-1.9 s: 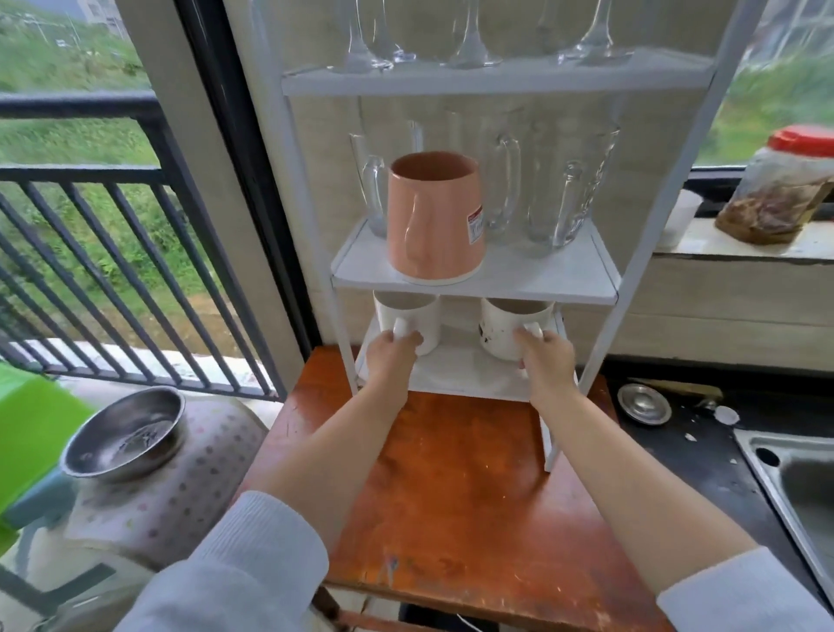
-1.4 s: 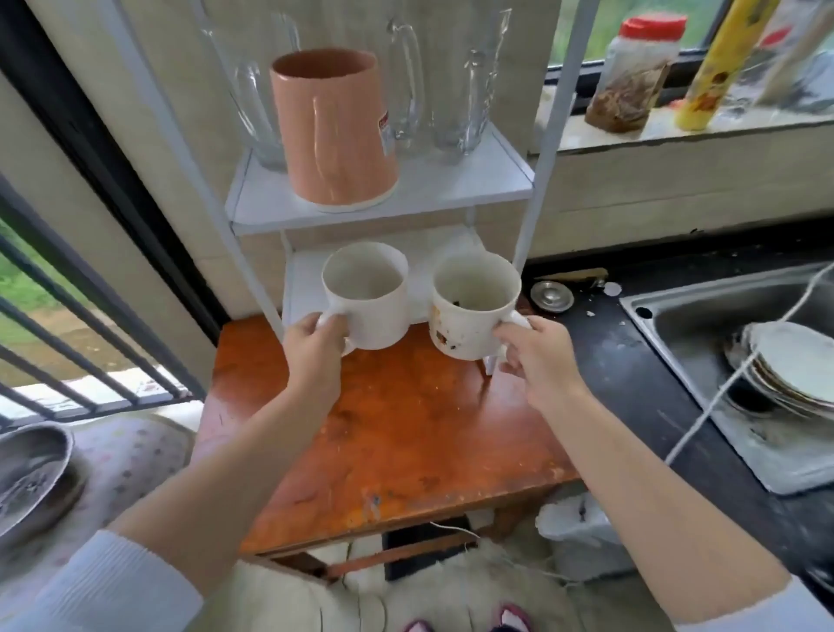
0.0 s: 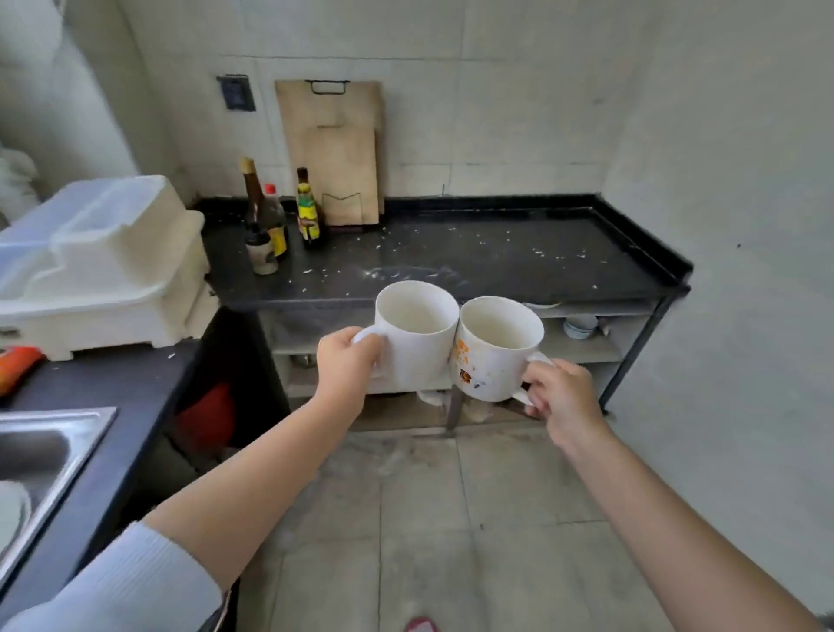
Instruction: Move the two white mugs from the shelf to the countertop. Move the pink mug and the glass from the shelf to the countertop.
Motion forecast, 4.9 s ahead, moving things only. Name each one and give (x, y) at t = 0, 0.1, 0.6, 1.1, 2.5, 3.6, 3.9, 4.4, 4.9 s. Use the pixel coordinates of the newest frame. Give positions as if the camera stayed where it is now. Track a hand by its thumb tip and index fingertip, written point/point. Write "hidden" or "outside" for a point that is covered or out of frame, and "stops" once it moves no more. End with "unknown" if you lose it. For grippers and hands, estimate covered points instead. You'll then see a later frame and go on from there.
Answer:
plain white mug: (416, 332) (451, 280) (549, 211) (551, 173) (571, 187) (562, 204) stops
white mug with flower print: (495, 348) (520, 295) (596, 217) (591, 177) (598, 187) hidden hidden hidden hidden
left hand: (377, 348)/(365, 359) (412, 298)/(410, 302) (524, 223)/(529, 225) (537, 187)/(541, 191) (563, 208)/(568, 208) (430, 226)/(417, 230) (329, 300)/(308, 308) outside unknown
right hand: (524, 378)/(543, 379) (544, 334)/(559, 333) (606, 248)/(617, 246) (596, 201)/(594, 201) (596, 209)/(599, 211) (465, 200)/(453, 191) (372, 251)/(350, 246) outside unknown

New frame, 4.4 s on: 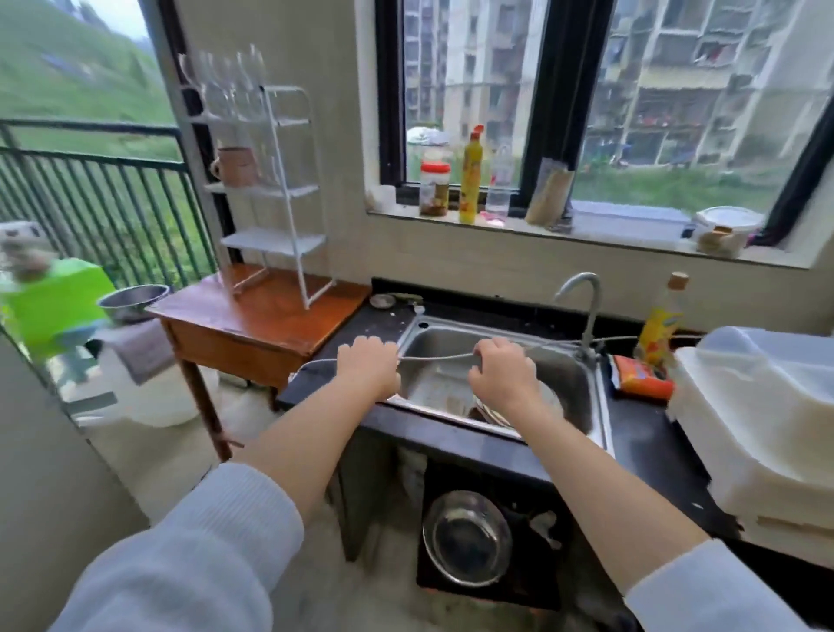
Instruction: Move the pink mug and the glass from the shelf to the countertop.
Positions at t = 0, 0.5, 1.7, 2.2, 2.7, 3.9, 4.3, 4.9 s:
pink mug: (236, 167) (236, 167) (236, 167) (229, 174) (195, 173) (361, 495) outside hidden
textured glass mug: hidden (264, 160) (264, 160) (256, 163) (231, 168) (268, 618) hidden hidden
left hand: (387, 367)/(383, 354) (235, 287)/(231, 282) (211, 172)/(212, 169) (211, 164)/(209, 169) (173, 155)/(169, 165) (363, 419)/(329, 429) outside unknown
right hand: (475, 366)/(477, 352) (301, 278)/(304, 272) (264, 167)/(278, 163) (258, 162)/(253, 161) (238, 165)/(235, 171) outside unknown

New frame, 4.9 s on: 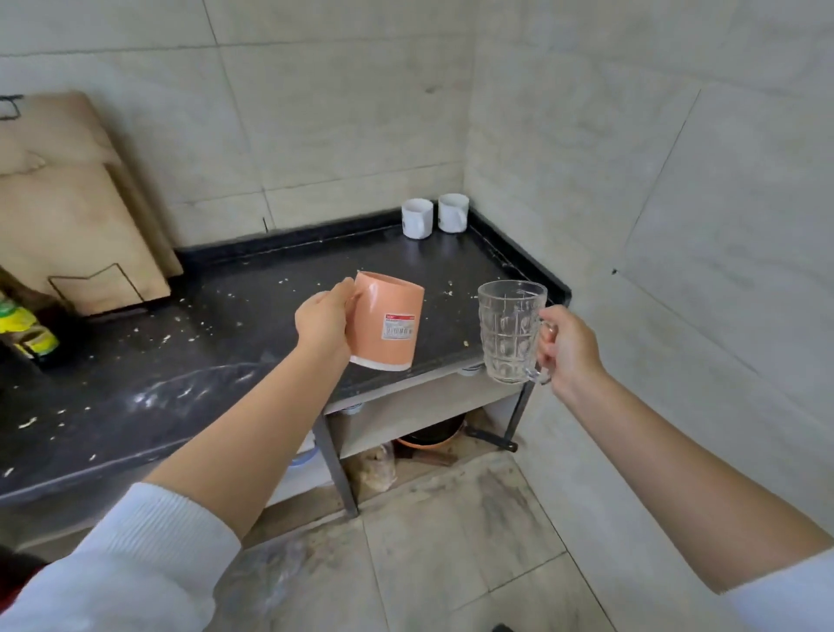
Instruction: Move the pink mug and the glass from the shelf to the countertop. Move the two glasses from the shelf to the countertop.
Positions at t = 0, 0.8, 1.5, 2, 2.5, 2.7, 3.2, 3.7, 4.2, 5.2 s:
pink mug: (384, 322) (419, 243) (435, 225) (438, 233) (436, 241) stops
textured glass mug: (511, 331) (474, 224) (474, 223) (478, 229) stops
left hand: (350, 280)/(351, 294) (410, 230)/(413, 228) (426, 221)/(429, 233) (430, 238)/(427, 242) (420, 246)/(415, 250) (385, 255)/(378, 260) (237, 373)/(216, 376) unknown
right hand: (536, 317)/(555, 334) (476, 224)/(474, 229) (477, 229)/(475, 227) (482, 236)/(479, 234) (471, 223)/(474, 220) (441, 217)/(437, 220) (286, 294)/(270, 288) outside unknown

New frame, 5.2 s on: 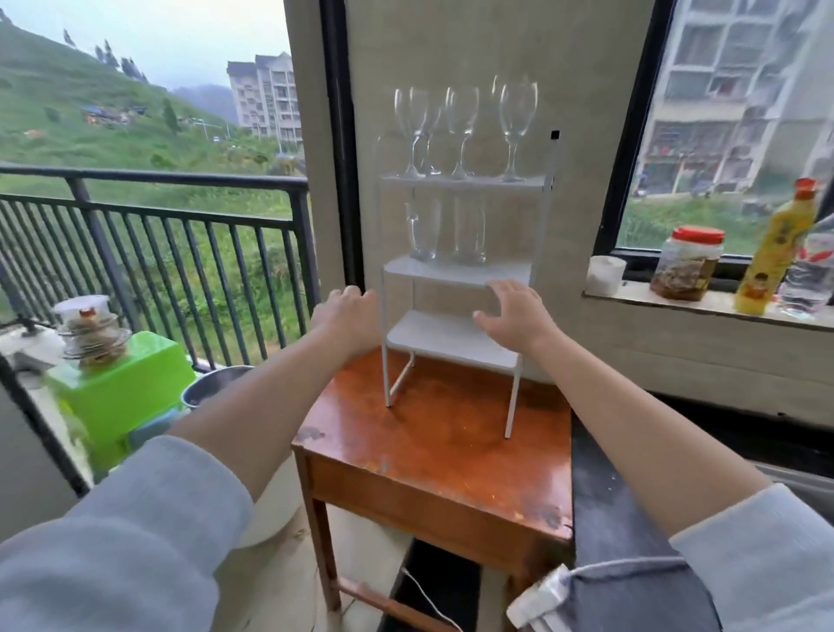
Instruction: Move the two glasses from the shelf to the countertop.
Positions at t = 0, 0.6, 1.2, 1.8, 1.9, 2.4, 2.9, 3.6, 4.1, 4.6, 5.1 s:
ribbed glass mug: (424, 229) (424, 229) (421, 236) (470, 363) (513, 407) outside hidden hidden hidden hidden hidden
tall smooth glass mug: (469, 229) (469, 229) (470, 239) (534, 381) (594, 446) hidden hidden hidden hidden hidden hidden
left hand: (366, 318)/(367, 299) (425, 253)/(411, 240) (422, 226)/(409, 232) (469, 348)/(442, 360) (515, 392)/(482, 403) outside unknown
right hand: (475, 314)/(490, 282) (471, 239)/(479, 234) (470, 227)/(472, 243) (556, 370)/(556, 394) (623, 445)/(631, 477) unknown

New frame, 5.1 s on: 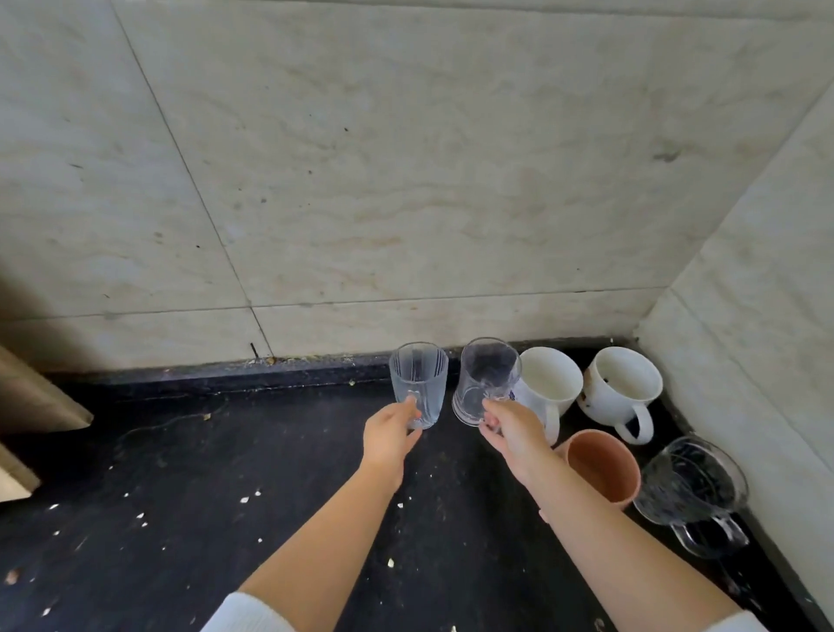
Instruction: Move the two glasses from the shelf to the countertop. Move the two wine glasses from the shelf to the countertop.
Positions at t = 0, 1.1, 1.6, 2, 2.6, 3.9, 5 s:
left hand: (410, 402)/(420, 414) (275, 501)/(282, 494) unknown
right hand: (480, 408)/(487, 414) (395, 497)/(400, 457) unknown

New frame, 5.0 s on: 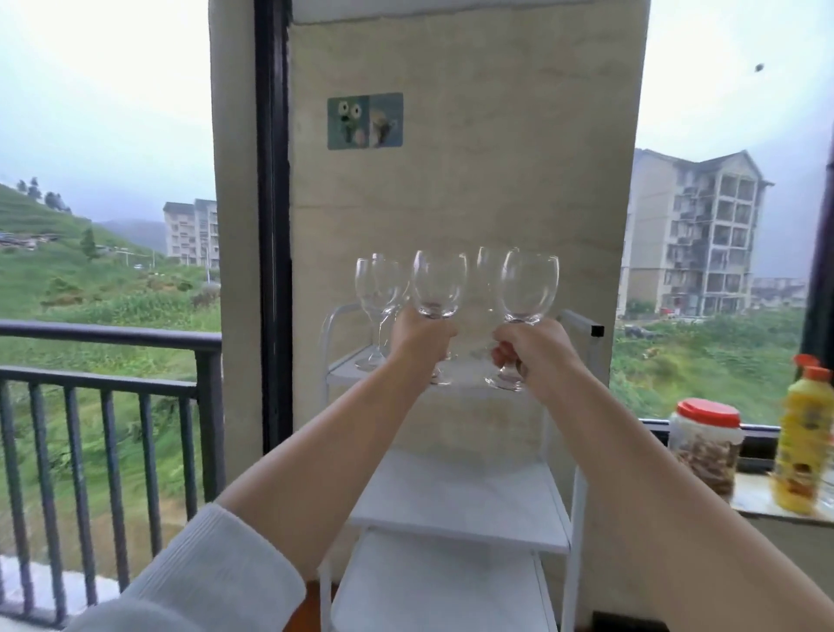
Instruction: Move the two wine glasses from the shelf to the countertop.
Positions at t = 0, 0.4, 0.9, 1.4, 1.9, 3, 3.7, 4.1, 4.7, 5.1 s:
small wine glass: (438, 310) (555, 416) hidden hidden hidden hidden hidden hidden hidden hidden
large wine glass: (523, 314) (785, 420) hidden hidden hidden hidden hidden hidden hidden hidden
left hand: (453, 332)/(450, 324) (598, 446)/(584, 444) unknown
right hand: (494, 342)/(499, 334) (686, 419)/(739, 415) unknown

